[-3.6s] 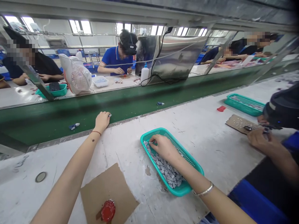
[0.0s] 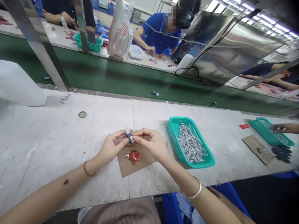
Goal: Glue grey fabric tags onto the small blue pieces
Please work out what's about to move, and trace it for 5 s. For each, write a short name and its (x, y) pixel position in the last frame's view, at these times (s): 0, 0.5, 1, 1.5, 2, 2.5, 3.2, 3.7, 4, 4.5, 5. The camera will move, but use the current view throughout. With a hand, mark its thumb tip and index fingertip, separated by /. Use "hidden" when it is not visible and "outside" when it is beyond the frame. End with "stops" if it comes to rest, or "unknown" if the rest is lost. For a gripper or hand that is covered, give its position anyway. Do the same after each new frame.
small blue piece: (129, 136) (115, 130) (103, 93) (93, 84) stops
small blue piece: (155, 93) (155, 93) (155, 93) (155, 93) (146, 86) (135, 122) (131, 136) (129, 137) (131, 138) stops
small grey tag: hidden hidden hidden hidden hidden (153, 146) (146, 149) (136, 154) (137, 154) (137, 140) (134, 142)
left hand: (132, 139)/(133, 132) (130, 132)/(127, 126) (121, 94)/(117, 92) (133, 89)/(134, 85) (141, 87)/(141, 86) (134, 120)/(132, 113) (131, 137)/(128, 135) (130, 137)/(129, 135) (131, 140)/(131, 138) stops
right hand: (132, 138)/(133, 137) (176, 126)/(170, 125) (186, 129)/(182, 131) (189, 130)/(183, 130) (187, 133)/(185, 134) (157, 148)/(153, 151) (149, 150)/(145, 149) (139, 156)/(135, 156) (140, 154)/(136, 153) (137, 141)/(136, 139) (135, 143)/(133, 141)

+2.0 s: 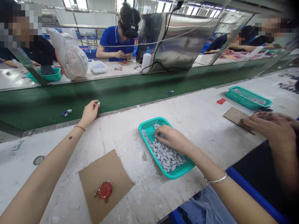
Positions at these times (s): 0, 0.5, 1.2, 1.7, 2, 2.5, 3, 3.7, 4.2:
small blue piece: (98, 104) (83, 153) (80, 173) (85, 171) (89, 171) (94, 170) (95, 169) (92, 164) (84, 152)
small grey tag: hidden (117, 170) (110, 176) (94, 192) (93, 192) (90, 174) (89, 177) hidden hidden
left hand: (99, 105)/(101, 103) (87, 148)/(88, 138) (80, 175)/(81, 170) (82, 174)/(83, 170) (85, 176)/(87, 172) (86, 177)/(89, 172) (86, 178)/(88, 174) (84, 174)/(89, 163) (80, 159)/(77, 156)
right hand: (157, 136)/(156, 137) (121, 172)/(117, 177) (114, 176)/(110, 177) (97, 193)/(92, 195) (96, 191)/(91, 191) (89, 177)/(90, 173) (89, 178)/(86, 178) (97, 169)/(95, 167) (156, 133)/(152, 134)

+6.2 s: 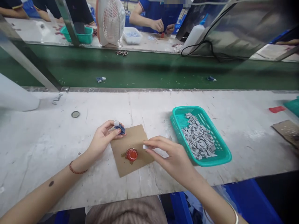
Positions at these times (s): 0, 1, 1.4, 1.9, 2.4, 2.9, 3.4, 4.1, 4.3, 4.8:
small blue piece: (119, 128) (123, 135) (125, 136) (125, 135) (125, 136) (128, 139) (125, 139) (104, 121) (106, 100) (104, 91)
small grey tag: (144, 147) (129, 155) (124, 137) (122, 139) (122, 141) (122, 146) (121, 148) hidden hidden hidden
left hand: (122, 128)/(121, 128) (121, 138)/(122, 137) (122, 141)/(124, 137) (121, 140)/(123, 138) (121, 141)/(124, 139) (119, 145)/(121, 142) (120, 144)/(127, 138) (118, 120)/(111, 117) (121, 99)/(116, 97) (138, 78)/(136, 75)
right hand: (149, 148)/(143, 145) (132, 155)/(126, 157) (124, 138)/(124, 136) (123, 139)/(121, 138) (122, 140)/(120, 141) (122, 134)/(116, 132) (118, 139)/(114, 135) (194, 117)/(188, 118) (193, 119)/(188, 122) (194, 122)/(188, 124)

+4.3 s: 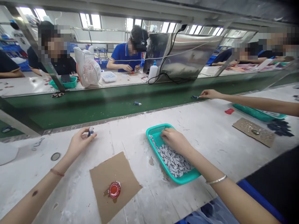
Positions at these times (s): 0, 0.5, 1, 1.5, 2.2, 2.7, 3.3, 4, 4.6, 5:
small blue piece: (90, 131) (88, 123) (86, 115) stops
small blue piece: (137, 103) (137, 103) (130, 104) (96, 146) (88, 169) (94, 169) (97, 169) (103, 168) (105, 168) (108, 168)
small grey tag: hidden hidden (158, 144) (117, 181) (105, 190) (105, 190) (96, 169) (99, 169) (91, 172) (92, 173)
left hand: (96, 132)/(93, 130) (113, 110)/(112, 107) (129, 107)/(130, 105) (101, 145)/(101, 142) (94, 170)/(96, 165) (98, 171)/(101, 166) (98, 173)/(102, 167) (99, 173)/(103, 167) (90, 173)/(95, 166) (90, 173)/(94, 168)
right hand: (163, 135)/(161, 139) (165, 138)/(161, 141) (160, 146)/(157, 144) (121, 182)/(116, 181) (108, 188)/(105, 192) (109, 189)/(105, 192) (96, 169)/(97, 168) (98, 171)/(99, 171) (90, 182)/(81, 167) (92, 178)/(82, 168)

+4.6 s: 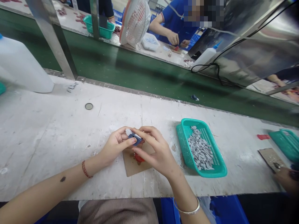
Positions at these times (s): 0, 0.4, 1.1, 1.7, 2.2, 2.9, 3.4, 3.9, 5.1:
small blue piece: (134, 137) (134, 138) (115, 128) (105, 105) (118, 81) (101, 78) stops
small blue piece: (195, 98) (195, 98) (195, 98) (195, 98) (195, 98) (186, 91) (182, 95) (149, 124) (138, 133)
small grey tag: hidden hidden hidden hidden hidden hidden hidden (187, 132) (143, 158)
left hand: (138, 138)/(139, 133) (137, 138)/(136, 135) (138, 132)/(133, 125) (131, 109)/(127, 104) (139, 82)/(137, 77) (170, 94)/(174, 93) (160, 96)/(162, 97) (139, 125)/(139, 123) (139, 135)/(139, 132)
right hand: (136, 145)/(132, 129) (137, 143)/(130, 130) (187, 129)/(181, 126) (201, 135)/(196, 136) (203, 134)/(197, 136) (192, 135)/(187, 134) (192, 134)/(184, 133) (189, 133)/(185, 133) (144, 157)/(141, 162)

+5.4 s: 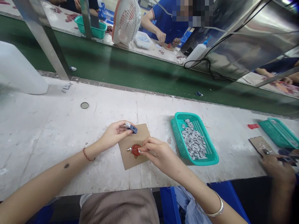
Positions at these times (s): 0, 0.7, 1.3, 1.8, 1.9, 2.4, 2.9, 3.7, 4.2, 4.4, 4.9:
small blue piece: (131, 127) (132, 129) (131, 129) (130, 129) (131, 130) (131, 132) (129, 128) (125, 89) (135, 77) (138, 73) (138, 73)
small blue piece: (199, 94) (199, 94) (199, 94) (199, 94) (199, 94) (199, 94) (199, 94) (199, 94) (199, 94) (199, 94) (198, 76)
small grey tag: (140, 150) (144, 134) (136, 132) (135, 132) (136, 134) (136, 137) hidden hidden hidden hidden hidden
left hand: (134, 131)/(135, 128) (134, 134)/(135, 132) (135, 135)/(134, 133) (135, 135)/(134, 133) (135, 135)/(135, 132) (137, 136)/(137, 133) (134, 130)/(134, 129) (129, 93)/(125, 89) (139, 78)/(137, 76) (152, 81)/(153, 77) (154, 82)/(156, 84)
right hand: (140, 149)/(138, 154) (144, 135)/(144, 133) (135, 133)/(135, 131) (135, 134)/(136, 132) (138, 127)/(136, 129) (134, 126)/(127, 126) (155, 124)/(146, 125) (189, 125)/(188, 125) (174, 150)/(169, 150) (170, 152)/(164, 151) (172, 154)/(166, 150)

